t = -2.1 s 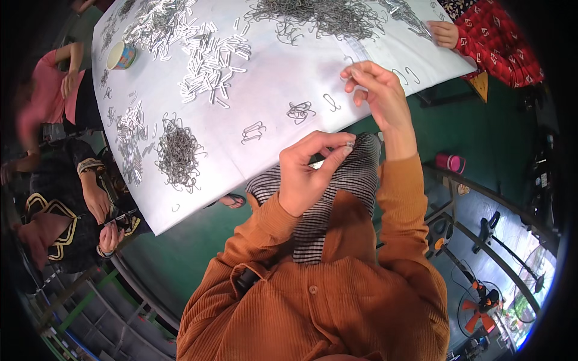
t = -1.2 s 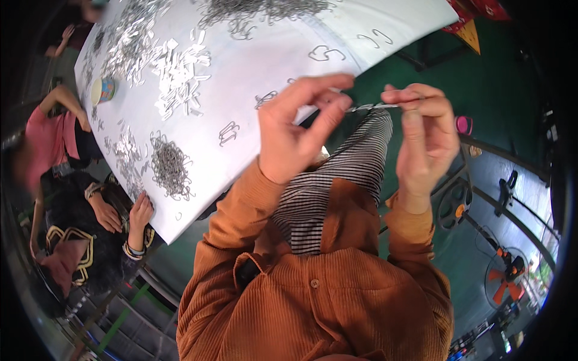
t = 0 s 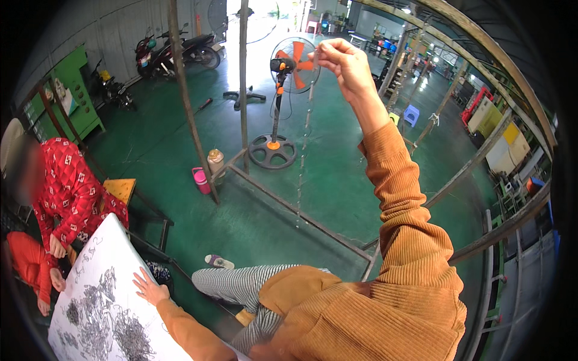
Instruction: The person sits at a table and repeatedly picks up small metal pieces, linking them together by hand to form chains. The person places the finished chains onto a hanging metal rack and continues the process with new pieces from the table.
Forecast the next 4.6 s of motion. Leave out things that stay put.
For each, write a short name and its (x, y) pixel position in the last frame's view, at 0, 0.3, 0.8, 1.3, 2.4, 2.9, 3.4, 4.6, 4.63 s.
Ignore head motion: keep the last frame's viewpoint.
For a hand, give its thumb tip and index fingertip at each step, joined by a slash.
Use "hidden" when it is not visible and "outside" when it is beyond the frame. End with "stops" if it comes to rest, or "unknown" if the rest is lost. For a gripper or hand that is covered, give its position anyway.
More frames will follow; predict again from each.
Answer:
long chain of metal clips and hooks: (305, 140) (356, 124) (382, 102) (382, 111) (378, 116) (375, 126) stops
right hand: (322, 45)/(317, 46) (379, 32)/(376, 34) (418, 25)/(415, 25) (429, 18)/(428, 19) (431, 16)/(428, 16) (373, 174)/(372, 176) (343, 167)/(356, 166) (352, 171)/(353, 171) (352, 171)/(352, 171)

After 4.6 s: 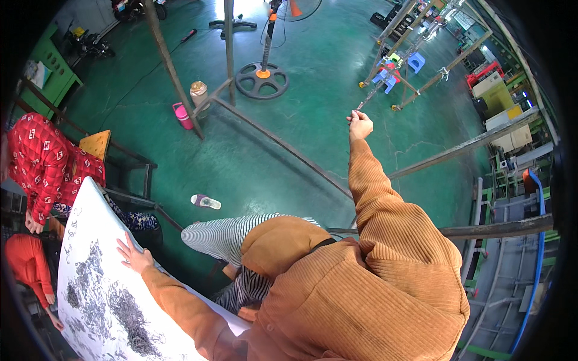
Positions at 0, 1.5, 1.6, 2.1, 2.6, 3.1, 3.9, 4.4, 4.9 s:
short chain of metal clips and hooks: hidden (213, 179) (189, 208) (194, 290) (210, 315) (219, 318) (209, 317) (217, 315) (216, 314)
shiny metal clip: hidden hidden hidden hidden outside (209, 329) hidden hidden hidden
left hand: (143, 254)/(125, 232) (143, 249)/(124, 244) (151, 284)/(136, 278) outside (212, 360)/outside (212, 333)/(206, 333) (212, 317)/(209, 319) (221, 316)/(217, 318) (223, 314)/(216, 316)
right hand: (353, 111)/(353, 111) (217, 178)/(215, 177) (196, 207)/(193, 206) (194, 284)/(190, 287) (209, 309)/(205, 312) (217, 314)/(215, 314) (196, 307)/(191, 307) (158, 322)/(158, 333) (162, 319)/(162, 322)

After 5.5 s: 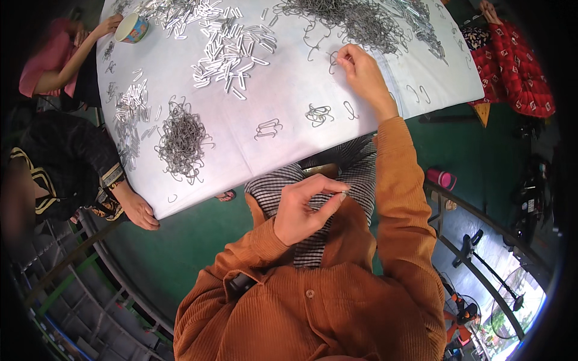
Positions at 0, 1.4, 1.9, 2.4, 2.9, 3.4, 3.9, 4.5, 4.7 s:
short chain of metal clips and hooks: (347, 190) (338, 190) (339, 185) (341, 179) (353, 171) (362, 172) (365, 174) (355, 172) (343, 177)
dark wire hook: (333, 61) (326, 47) (317, 43) (374, 118) hidden hidden hidden hidden hidden
shiny metal clip: hidden hidden hidden hidden hidden hidden hidden (235, 88) (240, 77)
left hand: (340, 197)/(342, 189) (333, 193)/(336, 187) (334, 189)/(335, 183) (336, 185)/(338, 178) (348, 174)/(348, 165) (353, 175)/(357, 165) (352, 178)/(356, 158) (228, 86)/(228, 81) (240, 84)/(235, 78)
right hand: (338, 62)/(340, 61) (327, 61)/(329, 57) (329, 60)/(325, 53) (374, 131)/(375, 127) (361, 181)/(362, 177) (364, 176)/(368, 173) (363, 168)/(367, 166) (364, 176)/(368, 175) (354, 181)/(357, 179)

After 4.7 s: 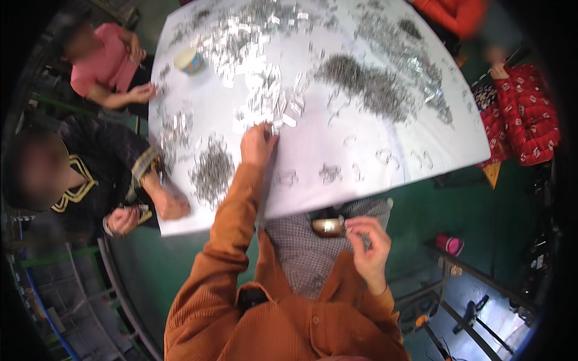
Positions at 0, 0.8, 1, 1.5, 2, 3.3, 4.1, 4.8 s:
short chain of metal clips and hooks: (343, 227) (343, 219) (345, 219) (348, 228) (350, 230) (354, 218) (345, 217) (343, 217)
shiny metal clip: hidden hidden hidden (270, 144) (270, 144) (270, 144) (320, 182) hidden
left hand: (273, 135)/(270, 129) (339, 216)/(341, 208) (342, 215)/(344, 208) (342, 227)/(344, 221) (345, 233)/(348, 226) (323, 197)/(325, 189) (310, 179)/(312, 172) (340, 215)/(341, 207)
right hand: (352, 231)/(354, 230) (348, 223)/(351, 221) (346, 224)/(350, 222) (354, 228)/(356, 221) (353, 135)/(354, 133) (360, 222)/(363, 221) (351, 221)/(352, 220) (349, 220)/(350, 220)

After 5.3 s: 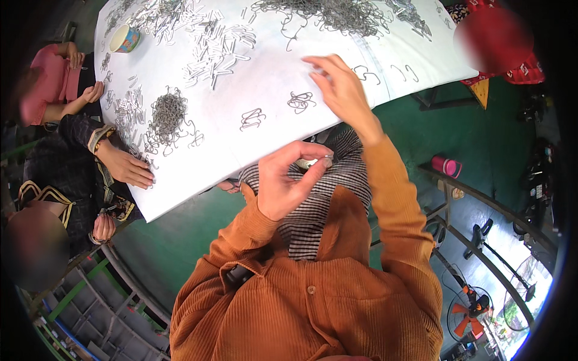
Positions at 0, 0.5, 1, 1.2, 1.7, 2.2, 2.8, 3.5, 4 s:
short chain of metal clips and hooks: (329, 159) (333, 162) (329, 160) (333, 162) (332, 148) (339, 148) (330, 150) stops
dark wire hook: hidden hidden (300, 38) (320, 29) (351, 147) hidden hidden hidden hidden
shiny metal clip: hidden hidden hidden hidden hidden hidden (211, 77) (321, 134) hidden
left hand: (321, 162)/(323, 153) (327, 167)/(329, 158) (324, 166)/(325, 158) (328, 168)/(330, 159) (328, 154)/(326, 142) (332, 156)/(333, 144) (212, 82)/(212, 76) (316, 139)/(315, 128) (322, 151)/(322, 141)
right hand: (317, 74)/(309, 63) (323, 45)/(319, 42) (301, 39)/(303, 37) (326, 35)/(324, 30) (352, 151)/(355, 146) (343, 152)/(349, 147) (341, 161)/(346, 157) (328, 152)/(334, 150) (336, 113)/(339, 107)

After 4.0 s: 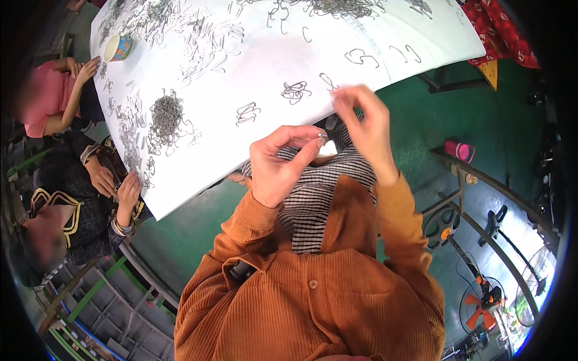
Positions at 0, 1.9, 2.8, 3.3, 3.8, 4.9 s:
short chain of metal clips and hooks: (322, 138) (327, 140) (322, 141) (322, 147) (342, 119) (336, 166)
shiny metal clip: hidden hidden (235, 55) (258, 57) hidden hidden
left hand: (318, 142)/(317, 132) (320, 145)/(318, 135) (232, 63)/(237, 57) (254, 69)/(259, 56) (329, 130)/(329, 119) (329, 169)/(333, 162)
right hand: (332, 101)/(335, 94) (332, 137)/(335, 133) (334, 141)/(334, 139) (337, 140)/(337, 142) (347, 133)/(349, 130) (324, 16)/(317, 13)

